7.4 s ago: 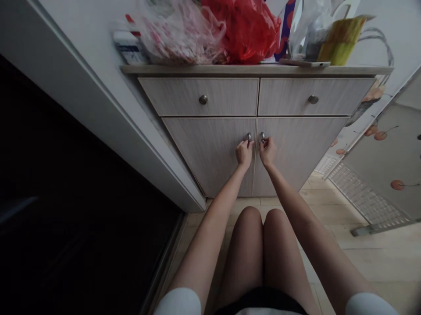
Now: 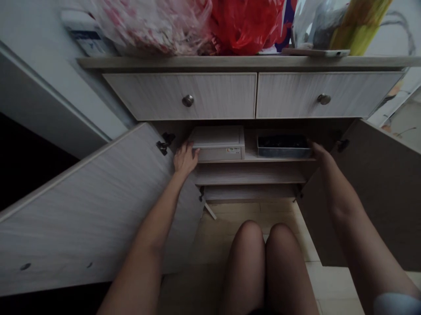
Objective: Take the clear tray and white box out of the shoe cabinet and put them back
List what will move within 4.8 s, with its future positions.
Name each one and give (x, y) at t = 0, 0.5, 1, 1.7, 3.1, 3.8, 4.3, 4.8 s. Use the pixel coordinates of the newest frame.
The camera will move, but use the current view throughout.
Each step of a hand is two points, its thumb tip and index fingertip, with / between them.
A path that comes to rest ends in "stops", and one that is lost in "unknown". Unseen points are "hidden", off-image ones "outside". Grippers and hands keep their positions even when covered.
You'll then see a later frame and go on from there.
clear plastic tray: (284, 146) (284, 146) (287, 208) (276, 260) (278, 257) stops
bunch of dark folded umbrellas: (283, 143) (283, 143) (286, 208) (275, 254) (281, 257) (287, 260) (277, 260) (284, 256)
left hand: (198, 149)/(194, 142) (197, 149)/(190, 141) (232, 229)/(236, 210) (251, 276)/(252, 262) (241, 265)/(245, 260) (255, 277)/(252, 248) (261, 304)/(263, 261) (254, 270)/(254, 234)
right hand: (306, 139)/(304, 143) (304, 139)/(302, 143) (330, 209)/(319, 208) (309, 265)/(306, 244) (291, 267)/(280, 242) (299, 268)/(281, 250) (291, 279)/(277, 252) (291, 262)/(278, 240)

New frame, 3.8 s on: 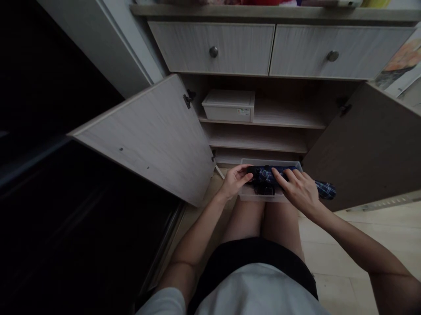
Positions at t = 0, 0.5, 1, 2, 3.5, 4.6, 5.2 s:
left hand: (253, 175)/(252, 168) (255, 186)/(260, 167) (253, 170)/(255, 159) (255, 173)/(258, 161) (259, 174)/(260, 163) (262, 182)/(262, 168) (264, 170)/(261, 173)
right hand: (284, 181)/(273, 170) (277, 189)/(270, 175) (279, 182)/(272, 168) (281, 185)/(274, 169) (282, 186)/(274, 170) (282, 186)/(273, 171) (277, 185)/(271, 172)

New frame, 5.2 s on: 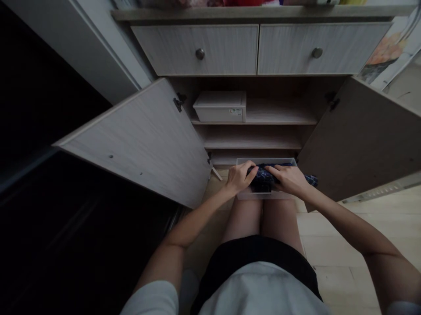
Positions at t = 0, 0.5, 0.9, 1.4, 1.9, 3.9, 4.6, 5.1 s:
clear plastic tray: (266, 179) (266, 179) (266, 179) (266, 179) (269, 174) (266, 107) (269, 107) (265, 104)
bunch of dark folded umbrellas: (272, 177) (270, 177) (266, 180) (266, 179) (268, 175) hidden (273, 95) (302, 108)
left hand: (257, 167)/(255, 171) (257, 178)/(256, 173) (249, 190)/(250, 185) (253, 193)/(252, 188) (241, 173)/(246, 168) (263, 116)/(263, 109) (257, 114)/(262, 110) (252, 113)/(259, 108)
right hand: (272, 182)/(265, 169) (269, 184)/(262, 172) (274, 186)/(269, 181) (272, 187)/(269, 174) (300, 184)/(295, 187) unknown

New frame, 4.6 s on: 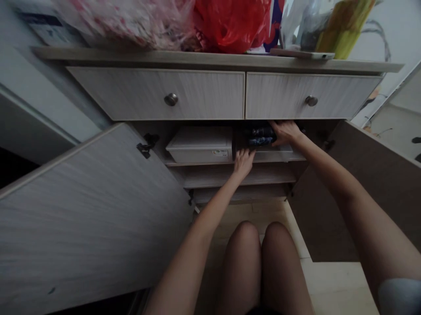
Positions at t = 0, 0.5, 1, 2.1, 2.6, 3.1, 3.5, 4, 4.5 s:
left cabinet door: (92, 220) (92, 220) (92, 220) (92, 220) (92, 220) (133, 218) (187, 188) (196, 176) (197, 172)
right cabinet door: (359, 194) (359, 194) (359, 194) (359, 194) (359, 194) (346, 194) (334, 194) (310, 181) (295, 171)
bunch of dark folded umbrellas: (266, 136) (297, 145) hidden (297, 143) (297, 143) (297, 143) (297, 143) hidden hidden
left hand: (250, 156)/(255, 151) (243, 155)/(251, 148) (243, 152)/(251, 147) (235, 178)/(239, 167) unknown
right hand: (271, 145)/(267, 118) (284, 143)/(299, 128) unknown

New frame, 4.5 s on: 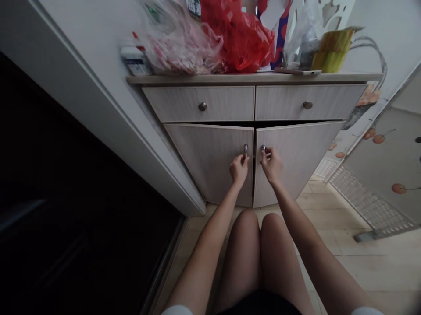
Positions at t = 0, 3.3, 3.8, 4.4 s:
left cabinet door: (214, 164) (214, 163) (214, 163) (210, 174)
right cabinet door: (294, 162) (295, 163) (294, 162) (299, 173)
left hand: (247, 158)/(246, 157) (246, 146)/(248, 156) (249, 152)/(248, 153) (236, 176)/(236, 176)
right hand: (264, 150)/(264, 151) (266, 146)/(264, 156) (260, 150)/(261, 152) (275, 168)/(276, 171)

